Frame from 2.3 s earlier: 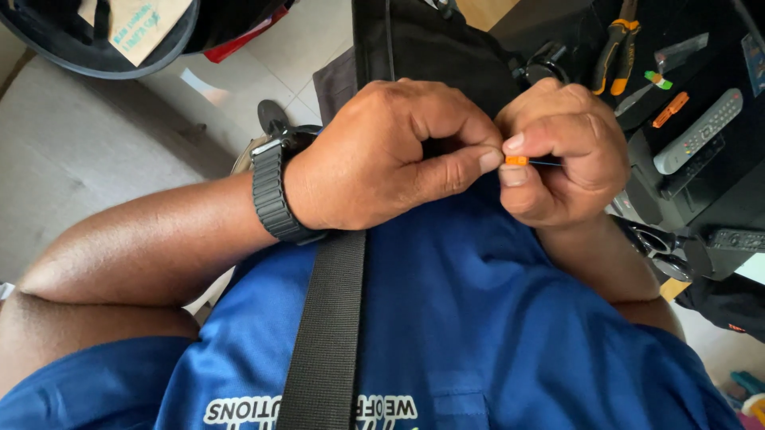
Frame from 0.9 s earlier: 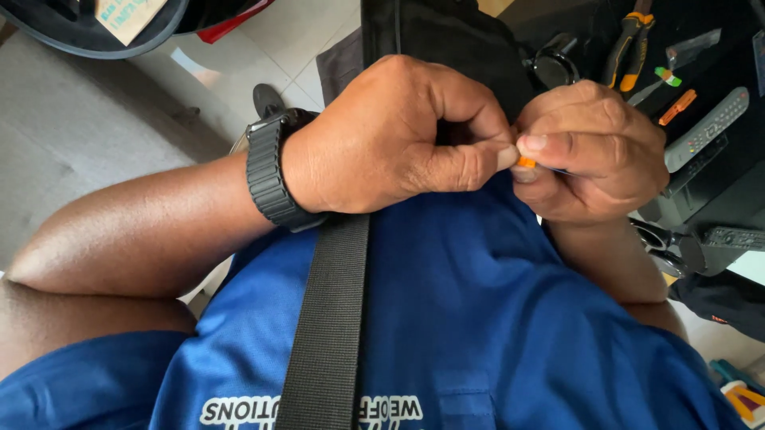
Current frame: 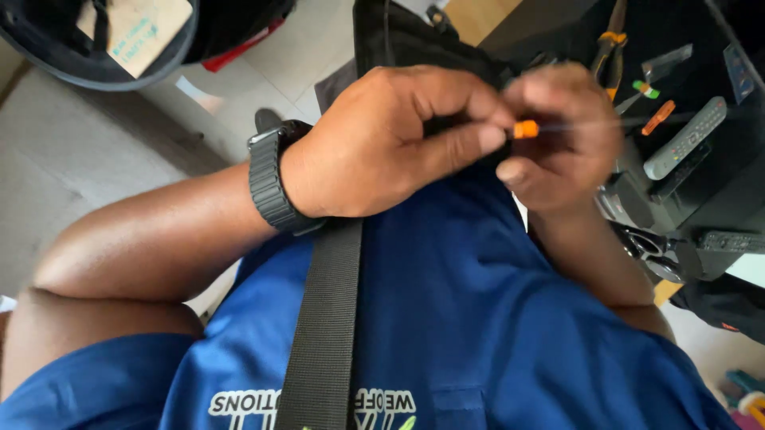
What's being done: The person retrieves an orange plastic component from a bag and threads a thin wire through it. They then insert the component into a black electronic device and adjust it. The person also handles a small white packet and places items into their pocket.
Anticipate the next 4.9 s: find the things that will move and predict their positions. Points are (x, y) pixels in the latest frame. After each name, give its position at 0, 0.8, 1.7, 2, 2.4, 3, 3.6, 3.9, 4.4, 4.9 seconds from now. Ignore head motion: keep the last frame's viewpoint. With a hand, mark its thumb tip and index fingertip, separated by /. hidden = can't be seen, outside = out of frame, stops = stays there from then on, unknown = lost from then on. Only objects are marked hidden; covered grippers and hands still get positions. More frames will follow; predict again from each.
small orange connector cap: (526, 129) outside (464, 34) (462, 44) (533, 58) (522, 69) (486, 65) (483, 12) (466, 41) outside
orange plastic fiber holder: (659, 117) (659, 117) (659, 117) (659, 117) (659, 117) (659, 117) (659, 117) (668, 113) (607, 93) (582, 36)
thin black fiber cable: (556, 127) (470, 30) outside outside outside outside outside outside (493, 42) outside
left hand: (497, 150)/(495, 145) (464, 21)/(464, 1) (456, 44)/(456, 45) (468, 56)/(461, 51) (502, 66)/(524, 70) (495, 121)/(483, 103) (480, 165)/(486, 114) (501, 115)/(496, 78) (493, 111)/(535, 64) (467, 1)/outside
right hand: (493, 176)/(523, 106) (462, 48)/(480, 38) (654, 105)/(663, 99) (598, 137)/(597, 136) (471, 186)/(491, 154) (471, 223)/(467, 169) (631, 122)/(649, 117) (638, 131)/(649, 126) (506, 94)/(501, 75) (516, 88)/(523, 63)

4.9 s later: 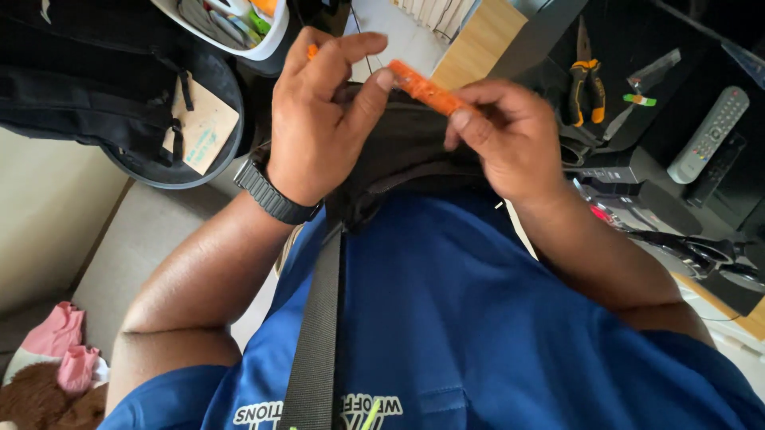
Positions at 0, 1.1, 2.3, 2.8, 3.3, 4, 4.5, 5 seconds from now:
small orange connector cap: (312, 51) (366, 22) (397, 127) (428, 85) (427, 94) (376, 116) (373, 130) (375, 136)
orange plastic fiber holder: (428, 91) (356, 110) (341, 136) (336, 109) (374, 91) (367, 133) (363, 123) (374, 125)
thin black fiber cable: (359, 30) (382, 49) (353, 61) (339, 40) (334, 54) (304, 71) (317, 65) (319, 65)
left hand: (385, 75)/(380, 44) (360, 138)/(365, 103) (389, 140)/(386, 115) (346, 117)/(366, 39) (361, 107)/(371, 65) (370, 139)/(361, 110) (378, 151)/(355, 116) (383, 149)/(368, 122)
right hand: (459, 122)/(459, 101) (391, 97)/(385, 64) (414, 127)/(401, 116) (430, 94)/(431, 95) (427, 100)/(434, 94) (377, 125)/(379, 113) (379, 137)/(380, 129) (378, 142)/(379, 131)

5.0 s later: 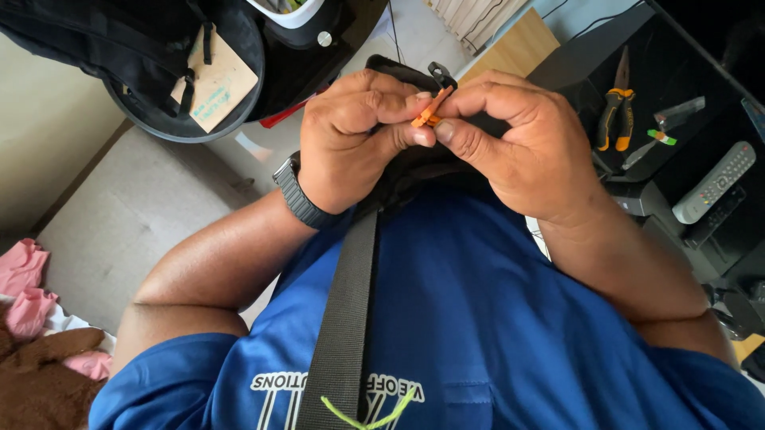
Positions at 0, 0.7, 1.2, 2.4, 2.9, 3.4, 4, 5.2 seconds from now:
small orange connector cap: (433, 121) (436, 122) (442, 112) (462, 123) (455, 124) (461, 133) (456, 126) hidden
orange plastic fiber holder: (430, 109) (430, 119) (433, 106) (442, 121) (445, 122) (461, 121) (454, 121) (451, 88)
thin black fiber cable: (394, 33) (399, 35) (405, 36) (423, 39) (423, 40) (431, 47) (431, 49) hidden
left hand: (434, 136)/(427, 104) (438, 138)/(427, 116) (436, 128)/(433, 103) (450, 139)/(451, 102) (452, 139)/(454, 103) (457, 139)/(463, 114) (456, 135)/(462, 100) (445, 109)/(446, 66)
right hand: (436, 127)/(437, 116) (438, 122)/(449, 101) (443, 115)/(454, 93) (462, 128)/(479, 115) (470, 134)/(477, 126) (475, 129)/(484, 126) (471, 122)/(496, 102) (462, 109)/(467, 81)

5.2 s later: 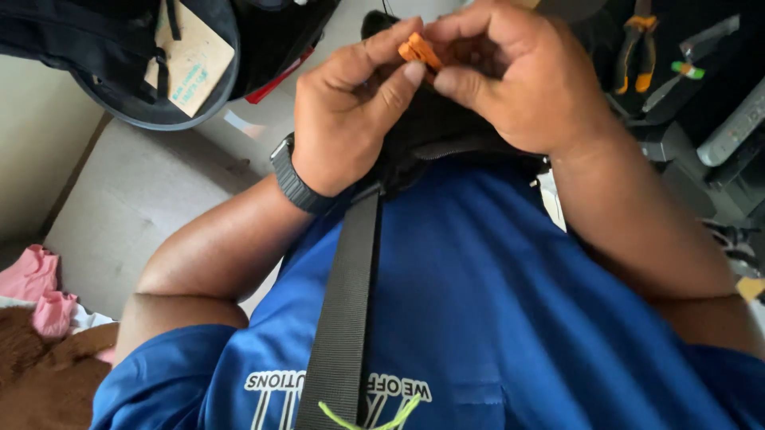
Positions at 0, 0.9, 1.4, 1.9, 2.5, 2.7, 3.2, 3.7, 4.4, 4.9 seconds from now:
orange plastic fiber holder: (422, 53) (379, 5) (377, 10) (331, 8) (296, 6) (292, 9) (336, 14) (337, 2) outside (420, 66)
thin black fiber cable: hidden (408, 28) (409, 30) outside outside outside outside outside outside outside
left hand: (419, 77)/(415, 27) (353, 4)/(363, 13) (364, 22)/outside (337, 15)/outside (321, 17)/outside (318, 18)/outside (349, 35)/outside (347, 21)/outside outside (408, 77)/(416, 76)
right hand: (435, 76)/(437, 42) (435, 60)/(451, 45) (443, 50)/(452, 44) (391, 58)/(403, 45) (368, 31)/(371, 20) (365, 30)/(367, 22) (374, 48)/(392, 33) (360, 42)/(372, 30) (499, 16)/outside (620, 143)/(623, 136)

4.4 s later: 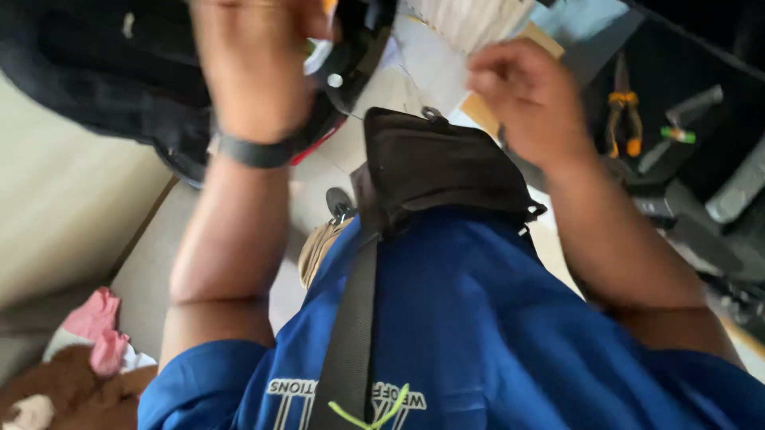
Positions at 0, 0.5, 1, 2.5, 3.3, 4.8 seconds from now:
orange plastic fiber holder: (329, 10) (419, 120) (490, 106) hidden (413, 23) (403, 77)
black fiber cleaver: hidden hidden hidden hidden (473, 176) (563, 30)
thin black fiber cable: (409, 53) (439, 58) (446, 55) hidden hidden hidden
left hand: outside/(313, 13) (410, 129)/(416, 128) (491, 195)/(484, 140) (490, 86)/(449, 93) (440, 72)/(424, 65) (399, 98)/(382, 31)
right hand: (481, 82)/(483, 63) (607, 183)/(610, 177) (553, 156)/(548, 140) (427, 191)/(423, 184) (460, 212)/(466, 129) (617, 33)/outside

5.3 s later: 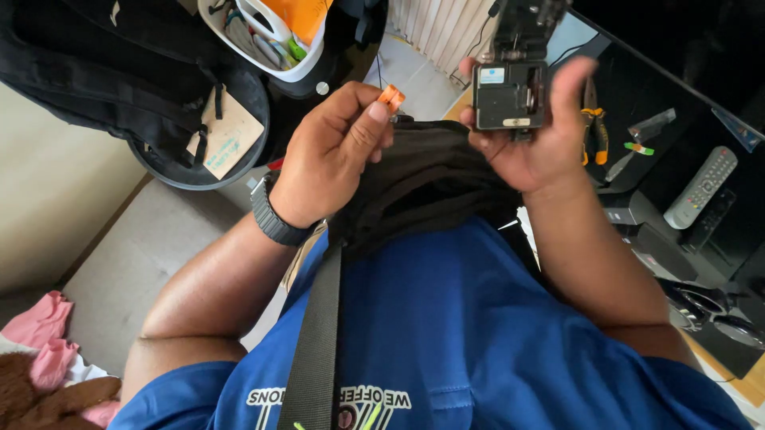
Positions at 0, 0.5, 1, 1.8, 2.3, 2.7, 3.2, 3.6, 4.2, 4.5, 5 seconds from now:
orange plastic fiber holder: (390, 100) (407, 117) (396, 119) (379, 126) (354, 185) (357, 195) (366, 136) (365, 134) (367, 134) stops
black fiber cleaver: (512, 86) (443, 73) (397, 82) (365, 100) (348, 115) (352, 125) (343, 119) (342, 120) (343, 120) (348, 120) (349, 117)
left hand: (381, 108)/(393, 115) (400, 129)/(405, 123) (390, 128)/(369, 137) (378, 134)/(373, 103) (370, 144)/(369, 104) (379, 153)/(376, 139) (374, 145)/(367, 145) (374, 143)/(366, 139) (376, 144)/(369, 139) (379, 144)/(371, 140) (382, 140)/(372, 124)
right hand: (578, 64)/(494, 54) (469, 110)/(458, 57) (441, 129)/(420, 58) (412, 142)/(384, 74) (427, 157)/(393, 69) (413, 141)/(415, 109) (413, 127)/(410, 117) (425, 124)/(416, 120) (412, 123)/(418, 121) (443, 122)/(424, 120) (424, 117)/(400, 116)

